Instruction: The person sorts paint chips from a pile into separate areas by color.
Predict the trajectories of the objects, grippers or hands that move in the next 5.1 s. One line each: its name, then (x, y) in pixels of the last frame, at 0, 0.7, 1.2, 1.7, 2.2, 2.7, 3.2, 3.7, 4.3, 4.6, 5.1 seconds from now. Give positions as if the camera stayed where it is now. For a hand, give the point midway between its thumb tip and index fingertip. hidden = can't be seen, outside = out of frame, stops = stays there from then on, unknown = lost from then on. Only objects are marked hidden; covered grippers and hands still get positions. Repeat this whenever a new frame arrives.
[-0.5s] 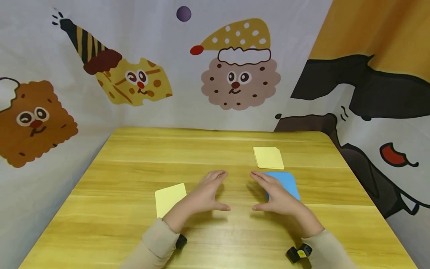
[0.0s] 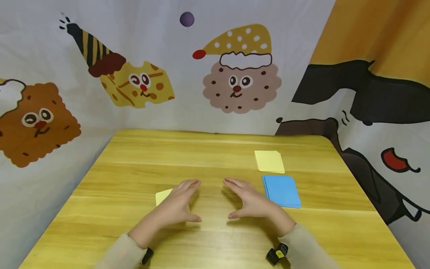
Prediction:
yellow square paint chip: (172, 204) (172, 204) (172, 204) (172, 204) (173, 204) (173, 204) (181, 202) (202, 194) (228, 183) (243, 177) (258, 165)
left hand: (202, 201) (173, 205) (165, 207) (165, 206) (166, 206) (169, 207) (176, 205) (196, 197) (224, 184) (238, 177) (254, 165)
right hand: (227, 199) (200, 201) (185, 202) (182, 203) (182, 203) (182, 204) (191, 202) (211, 196) (238, 185) (253, 178) (267, 166)

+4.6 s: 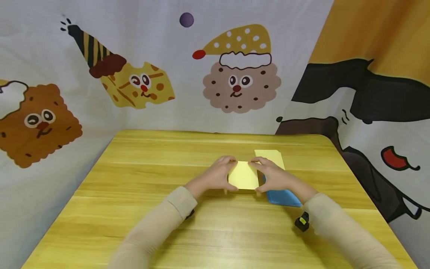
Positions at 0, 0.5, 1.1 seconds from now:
yellow square paint chip: (243, 176) (258, 164) (269, 159)
left hand: (239, 176) (254, 164) (264, 160)
right hand: (253, 177) (267, 165) (277, 160)

